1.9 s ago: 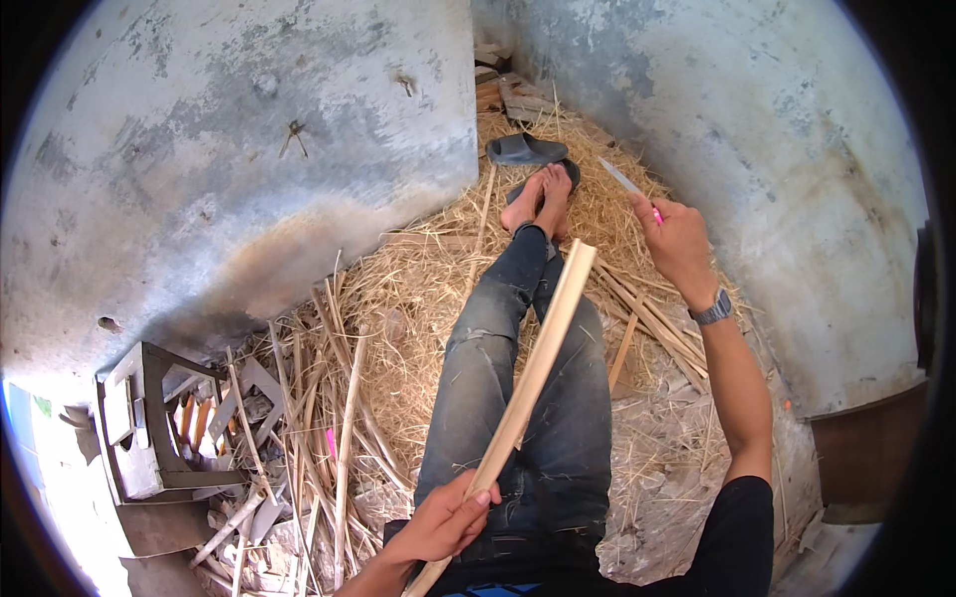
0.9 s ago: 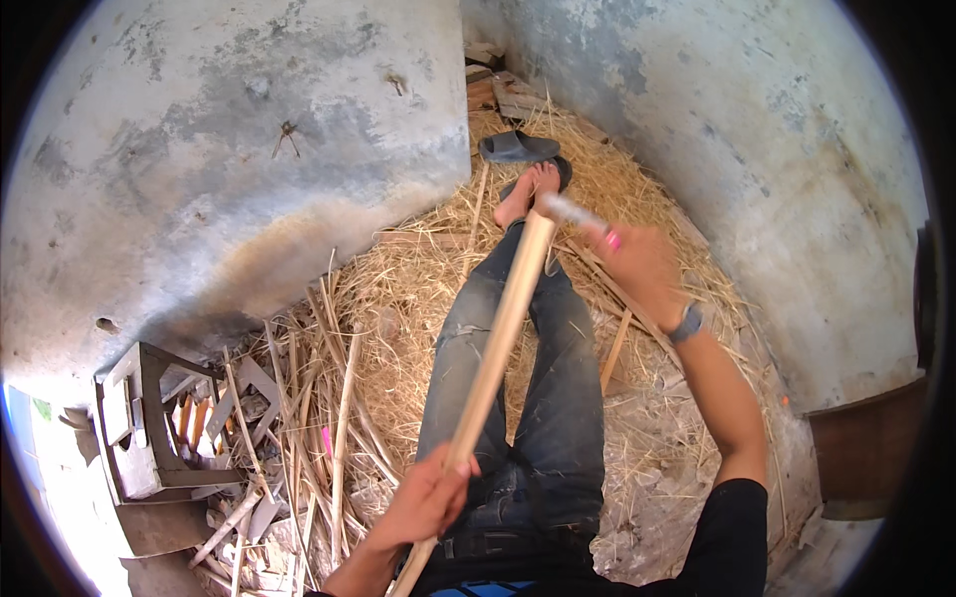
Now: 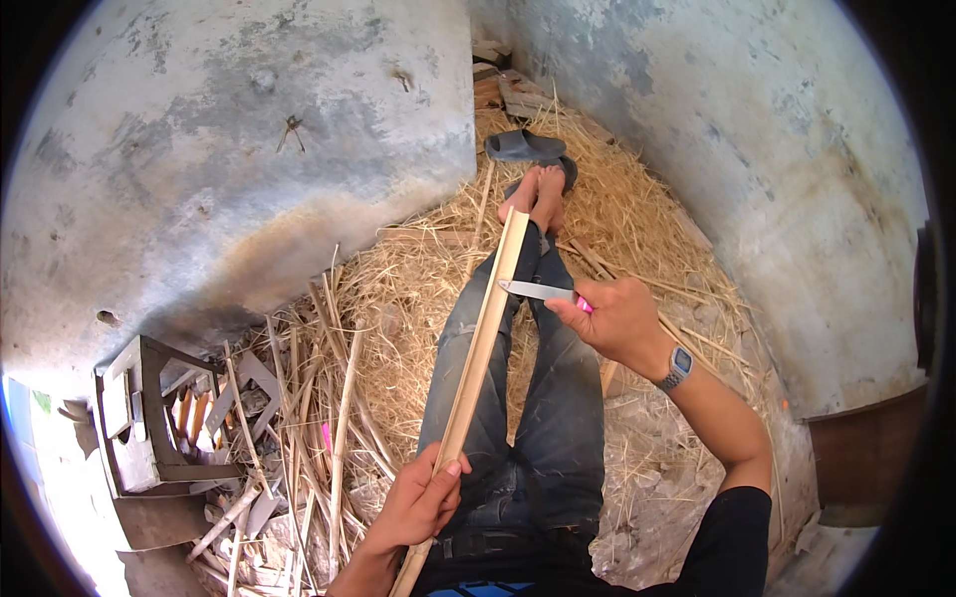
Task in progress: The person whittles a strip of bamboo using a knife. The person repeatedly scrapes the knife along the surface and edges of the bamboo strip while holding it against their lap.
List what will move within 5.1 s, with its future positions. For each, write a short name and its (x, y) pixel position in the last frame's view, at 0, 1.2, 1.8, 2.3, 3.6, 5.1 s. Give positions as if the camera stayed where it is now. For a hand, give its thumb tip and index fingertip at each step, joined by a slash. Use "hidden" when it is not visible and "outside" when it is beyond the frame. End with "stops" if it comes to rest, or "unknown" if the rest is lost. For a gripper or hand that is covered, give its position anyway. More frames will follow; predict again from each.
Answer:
long split bamboo strip: (466, 400) (486, 398) (492, 405) (501, 405) (489, 397) (501, 360)
knife with pink handle: (565, 297) (572, 282) (619, 259) (632, 227) (553, 260) (550, 240)
left hand: (455, 465)/(466, 472) (458, 481)/(474, 498) (470, 473)/(483, 483) (470, 474)/(486, 489) (460, 437)/(464, 479) (457, 459)/(474, 483)
right hand: (554, 299)/(593, 306) (561, 288)/(583, 307) (598, 244)/(602, 275) (602, 218)/(601, 239) (558, 271)/(560, 294) (553, 242)/(558, 265)

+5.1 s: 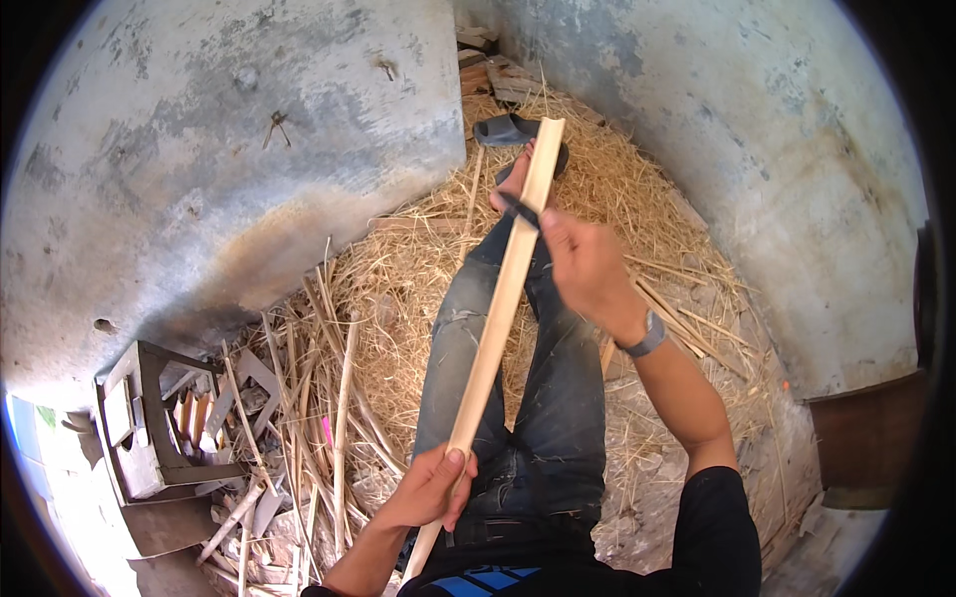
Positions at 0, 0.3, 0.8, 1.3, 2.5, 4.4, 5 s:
long split bamboo strip: (493, 346) (465, 329) (462, 325) (478, 329) (468, 328) (455, 372) (439, 411)
knife with pink handle: (538, 222) (472, 362) (457, 401) (537, 237) (484, 356) (670, 236) (623, 334)
left hand: (453, 449)/(472, 472) (439, 424)/(462, 448) (399, 399)/(461, 416) (429, 427)/(441, 473) (432, 406)/(461, 429) (421, 440)/(416, 439) (463, 410)/(452, 386)
right hand: (540, 224)/(547, 248) (481, 355)/(486, 364) (469, 383)/(479, 388) (497, 268)/(522, 269) (490, 374)/(514, 357) (676, 225)/(652, 215) (628, 324)/(617, 328)

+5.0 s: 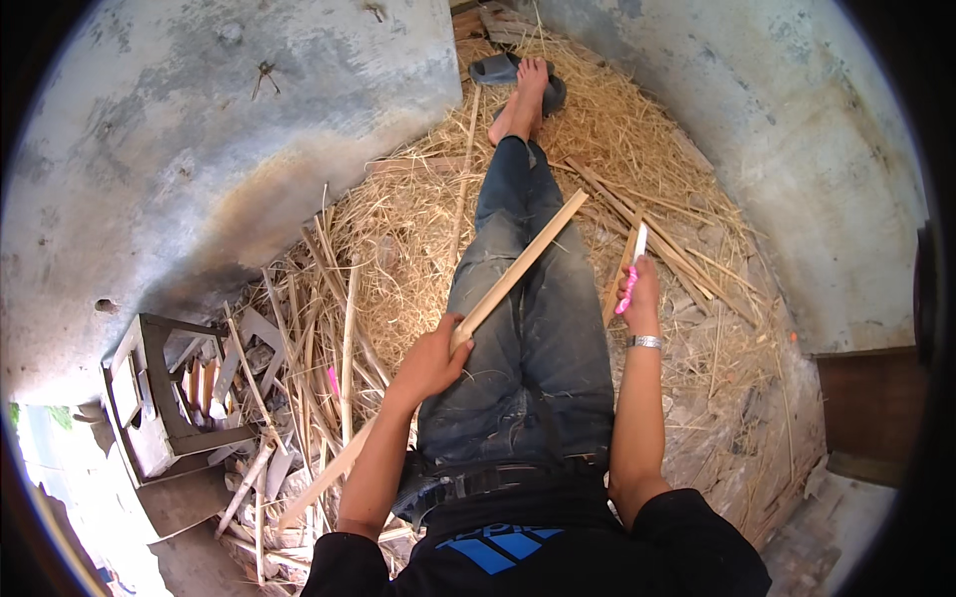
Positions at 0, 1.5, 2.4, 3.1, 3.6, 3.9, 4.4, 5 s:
long split bamboo strip: (445, 346) (430, 360) (428, 365) (411, 364) (336, 214) (522, 139) (532, 168) (506, 224)
knife with pink handle: (633, 267) (606, 246) (505, 289) (554, 243) (538, 278) (548, 233) (520, 269) (494, 352)
left hand: (470, 343)/(458, 320) (424, 387)/(417, 355) (441, 374)/(432, 344) (391, 381)/(392, 372) (275, 223)/(264, 188) (464, 319)/(440, 280) (452, 342)/(457, 356) (447, 346)/(449, 360)
right hand: (638, 257)/(627, 260) (603, 250)/(602, 235) (508, 292)/(502, 269) (531, 267)/(548, 236) (517, 299)/(519, 285) (521, 243)/(513, 250) (525, 274)/(516, 294) (490, 354)/(509, 360)

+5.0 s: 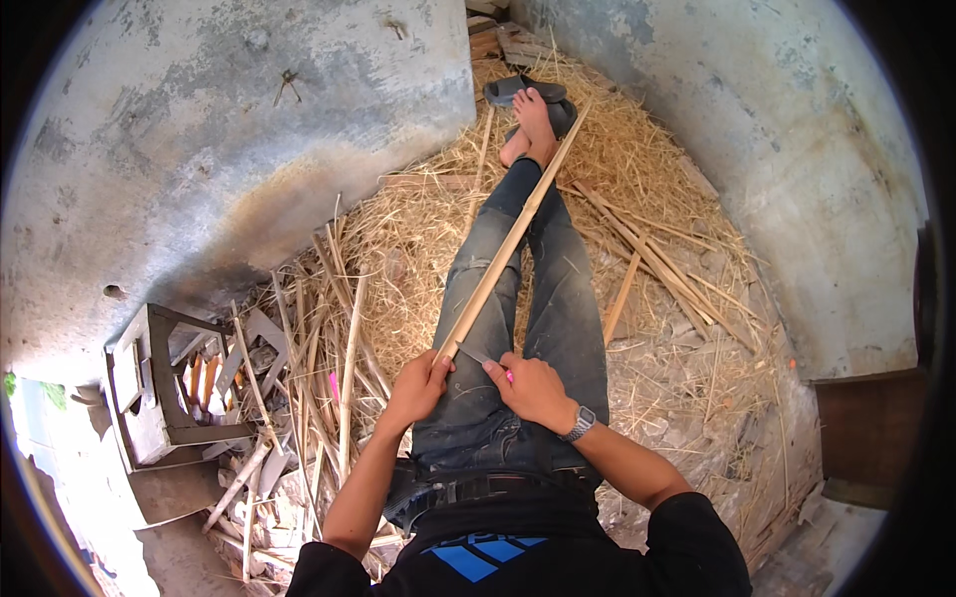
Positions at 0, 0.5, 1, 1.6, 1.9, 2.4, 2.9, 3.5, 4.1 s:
long split bamboo strip: (509, 243) (502, 253) (489, 261) (488, 278) (493, 252) (507, 260) (509, 259) (504, 265) (488, 316)
knife with pink handle: (491, 366) (485, 373) (481, 375) (535, 318) (533, 339) (513, 378) (521, 362) (500, 381) (531, 343)
left hand: (446, 357)/(448, 371) (440, 372)/(437, 384) (425, 401)/(425, 415) (415, 438)/(418, 455) (433, 389)/(435, 405) (444, 384)/(443, 400) (444, 383)/(443, 399) (435, 397)/(434, 416) (386, 461)/(385, 481)
right hand: (488, 367)/(506, 374) (475, 378)/(501, 382) (472, 382)/(498, 383) (529, 323)/(536, 334) (526, 352)/(531, 343) (512, 390)/(533, 391) (518, 376)/(535, 385) (496, 388)/(521, 399) (522, 354)/(536, 374)

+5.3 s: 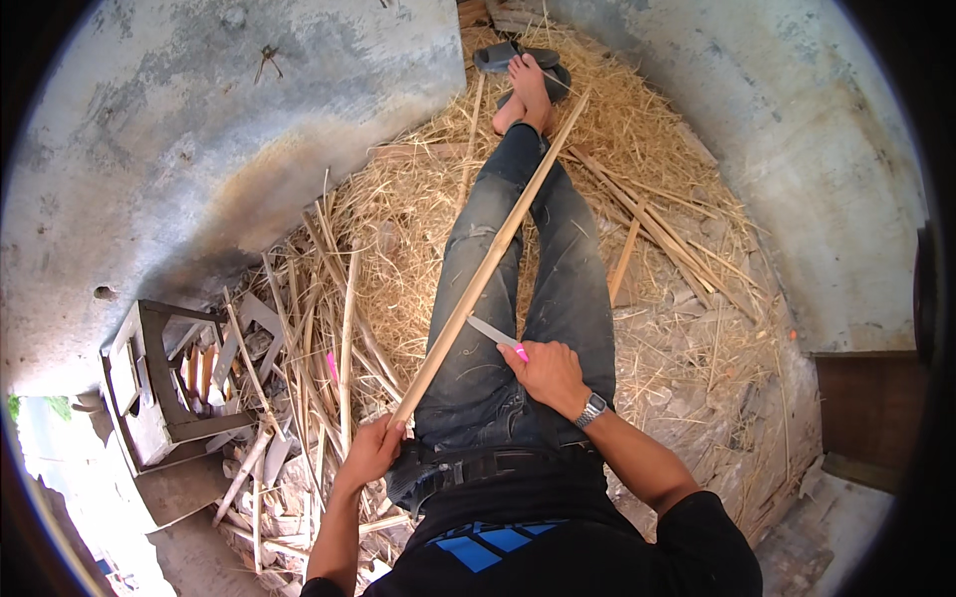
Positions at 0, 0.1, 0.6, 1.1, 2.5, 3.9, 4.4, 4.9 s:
long split bamboo strip: (491, 261) (488, 266) (483, 278) (481, 285) (500, 240) (476, 280) (475, 271) (480, 267)
knife with pink handle: (506, 342) (506, 344) (511, 344) (545, 288) (508, 330) (513, 315) (515, 307) (489, 277)
left hand: (401, 423)/(400, 440) (397, 430)/(396, 446) (374, 455)/(372, 472) (367, 460)/(366, 477) (424, 381)/(420, 406) (376, 452)/(374, 471) (380, 448)/(379, 473) (383, 442)/(382, 466)
right hand: (502, 350)/(527, 363) (502, 350)/(527, 361) (504, 353)/(530, 362) (537, 299)/(549, 323) (504, 339)/(529, 354) (510, 322)/(533, 339) (511, 318)/(539, 331) (484, 297)/(500, 288)

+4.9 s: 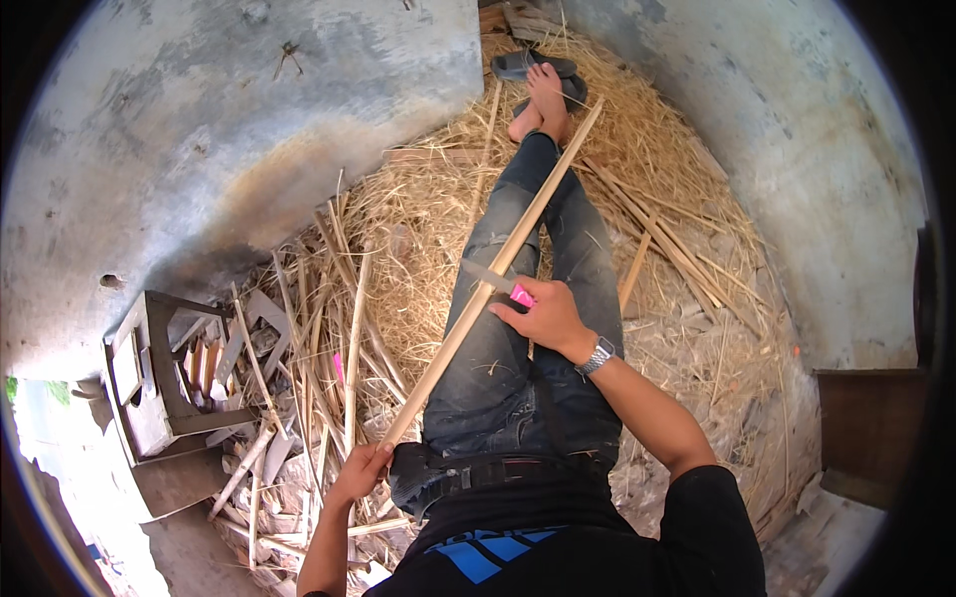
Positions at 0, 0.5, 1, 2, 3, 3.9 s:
long split bamboo strip: (493, 275) (495, 273) (500, 188) (489, 226) (529, 255) (505, 301)
knife with pink handle: (503, 285) (569, 217) (536, 258) (484, 362) (501, 378) (533, 308)
left hand: (388, 445)/(386, 470) (388, 446)/(386, 470) (423, 390)/(426, 416) (429, 376)/(425, 401) (441, 393)/(434, 415) (384, 454)/(375, 475)
right hand: (498, 305)/(513, 296) (540, 234)/(550, 239) (506, 272)/(504, 277) (481, 368)/(508, 383) (497, 387)/(522, 394) (529, 312)/(549, 336)

